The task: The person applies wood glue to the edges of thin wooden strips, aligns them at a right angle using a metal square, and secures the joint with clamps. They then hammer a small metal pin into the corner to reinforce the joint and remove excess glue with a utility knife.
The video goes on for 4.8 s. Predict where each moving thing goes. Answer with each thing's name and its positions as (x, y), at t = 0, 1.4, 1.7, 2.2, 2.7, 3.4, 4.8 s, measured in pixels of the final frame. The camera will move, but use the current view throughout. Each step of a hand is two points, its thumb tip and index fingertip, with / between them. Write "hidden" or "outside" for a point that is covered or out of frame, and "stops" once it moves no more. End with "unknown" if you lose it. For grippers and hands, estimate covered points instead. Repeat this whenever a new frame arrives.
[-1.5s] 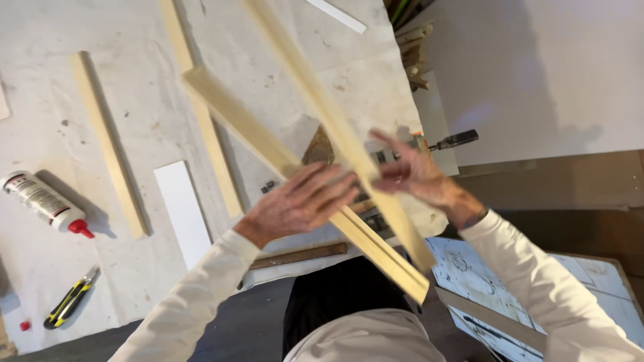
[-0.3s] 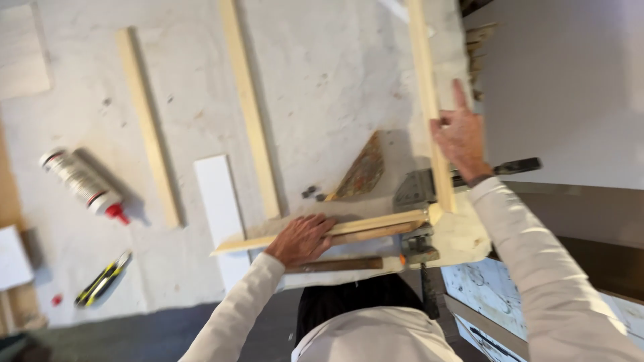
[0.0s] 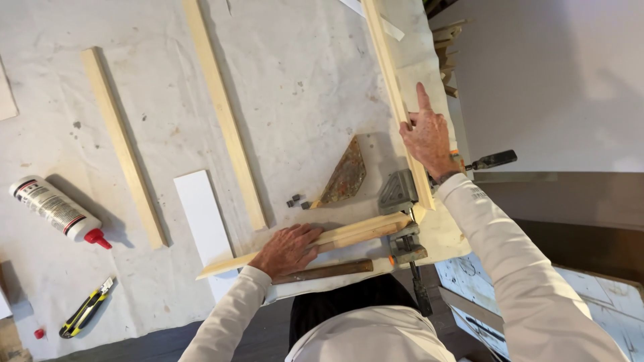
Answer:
long pale wooden molding strip: (392, 85) (393, 98) (395, 100) (395, 100) (398, 102) (408, 116) (408, 116)
short pale wooden molding strip: (314, 242) (326, 238) stops
rusty triangular metal square: (345, 177) (345, 177) (345, 177) (375, 169) (402, 187) (396, 187) (396, 187)
left hand: (318, 246)/(322, 234) (325, 239)/(331, 229) (321, 210)/(322, 213) (356, 187)/(358, 166) (393, 202)/(386, 182) (359, 213)/(345, 188) outside/(206, 351)
right hand: (403, 126)/(417, 83) (402, 134)/(417, 101) (403, 132)/(417, 102) (405, 130)/(414, 102) (410, 130)/(416, 106) (493, 199)/(463, 176) outside

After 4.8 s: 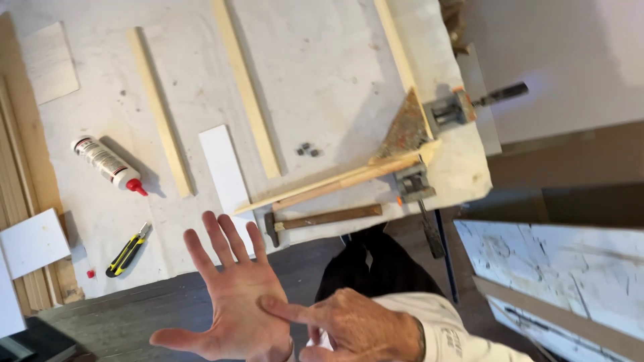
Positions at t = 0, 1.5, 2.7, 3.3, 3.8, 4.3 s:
tan wooden spacer stick: (344, 184) (355, 182) (382, 169) stops
gray screw clamp with black handle: (420, 199) (417, 202) (412, 215) (412, 212) stops
left hand: (179, 316)/(208, 208) (362, 176)/(373, 167) (406, 160)/(411, 160) stops
right hand: (302, 354)/(268, 301) (426, 238)/(434, 223) (428, 238)/(413, 245) (433, 246)/(423, 240) (412, 230)/(420, 230) (407, 223)/(426, 235)

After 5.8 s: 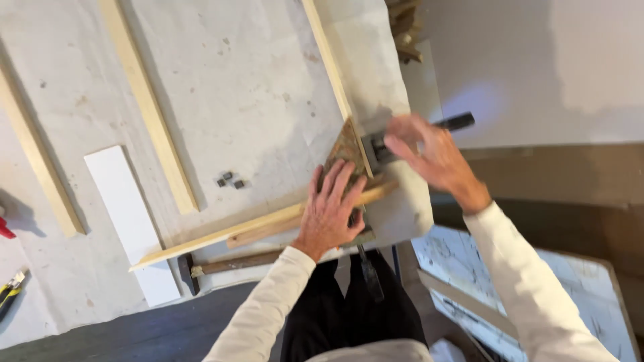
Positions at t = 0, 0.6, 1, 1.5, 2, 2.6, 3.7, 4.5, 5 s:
long pale wooden molding strip: (327, 58) (331, 44) (351, 71) (357, 76) (346, 65) stops
gray screw clamp with black handle: (387, 146) (387, 146) (387, 146) (387, 146) (415, 148) (414, 154) (418, 143) stops
left hand: (357, 211)/(365, 177) (362, 212)/(370, 169) (365, 206)/(373, 162) stops
right hand: (386, 143)/(389, 130) (339, 58)/(347, 53) (339, 58)/(352, 53) (346, 72)/(355, 62) (462, 144)/(463, 125) (461, 154)/(454, 125) (450, 145)/(447, 122) (434, 147)/(447, 132) (439, 148)/(444, 133)

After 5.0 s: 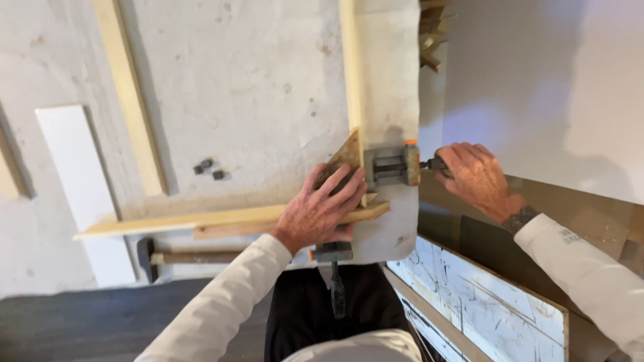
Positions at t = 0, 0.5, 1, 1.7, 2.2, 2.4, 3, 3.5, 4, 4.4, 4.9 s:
short pale wooden molding strip: (226, 217) (226, 217) (226, 217) (226, 217) (226, 217) (226, 217) (226, 217) (259, 217) stops
tan wooden spacer stick: (272, 225) (272, 225) (272, 225) (272, 225) (272, 225) (272, 225) (307, 227) (297, 231) stops
gray screw clamp with black handle: (334, 260) (334, 260) (334, 260) (331, 258) (338, 256) (338, 256) (349, 295) stops
left hand: (349, 222)/(364, 186) (349, 220)/(365, 185) (349, 226)/(369, 193) (351, 226)/(372, 196) (353, 225)/(370, 193) (351, 224)/(367, 193) (291, 214)/(305, 189) (267, 226)/(273, 212) (273, 223)/(285, 213) stops
right hand: (435, 173)/(444, 160) (439, 176)/(454, 178) (461, 201)/(479, 191) (317, 279)/(318, 309) (374, 300)/(329, 292) (339, 301)/(345, 292) (318, 234)/(379, 214) (326, 233)/(360, 219) (336, 232)/(358, 224) (336, 232)/(359, 222) (330, 232)/(355, 221)

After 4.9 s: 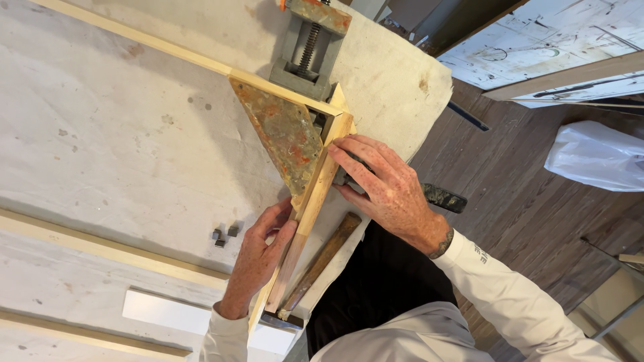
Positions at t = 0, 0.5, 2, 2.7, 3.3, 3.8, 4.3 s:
tan wooden spacer stick: (311, 209) (312, 209) (317, 205) (324, 196) (323, 200) (323, 201) (326, 193)
left hand: (293, 222)/(295, 198) (294, 223)/(296, 199) (334, 162)/(333, 106) (287, 215)/(274, 189) (293, 242)/(293, 216) stops

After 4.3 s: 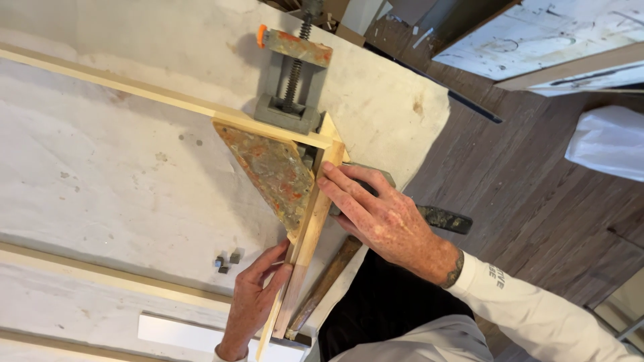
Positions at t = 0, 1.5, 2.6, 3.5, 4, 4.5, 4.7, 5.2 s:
long pale wooden molding strip: (121, 83) (67, 76) (60, 73) (64, 76) (79, 71) stops
left hand: (290, 268)/(286, 243) (230, 119)/(208, 121) (231, 120)/(207, 112) (318, 132)/(313, 136) (317, 172)/(326, 152) (316, 213)/(334, 149) stops
right hand: (337, 209)/(324, 179) (339, 207)/(320, 182) (340, 211)/(322, 181) (340, 213)/(321, 181) (339, 212)/(328, 182) (342, 210)/(330, 181) (343, 210)/(331, 183) (385, 226)/(383, 197)

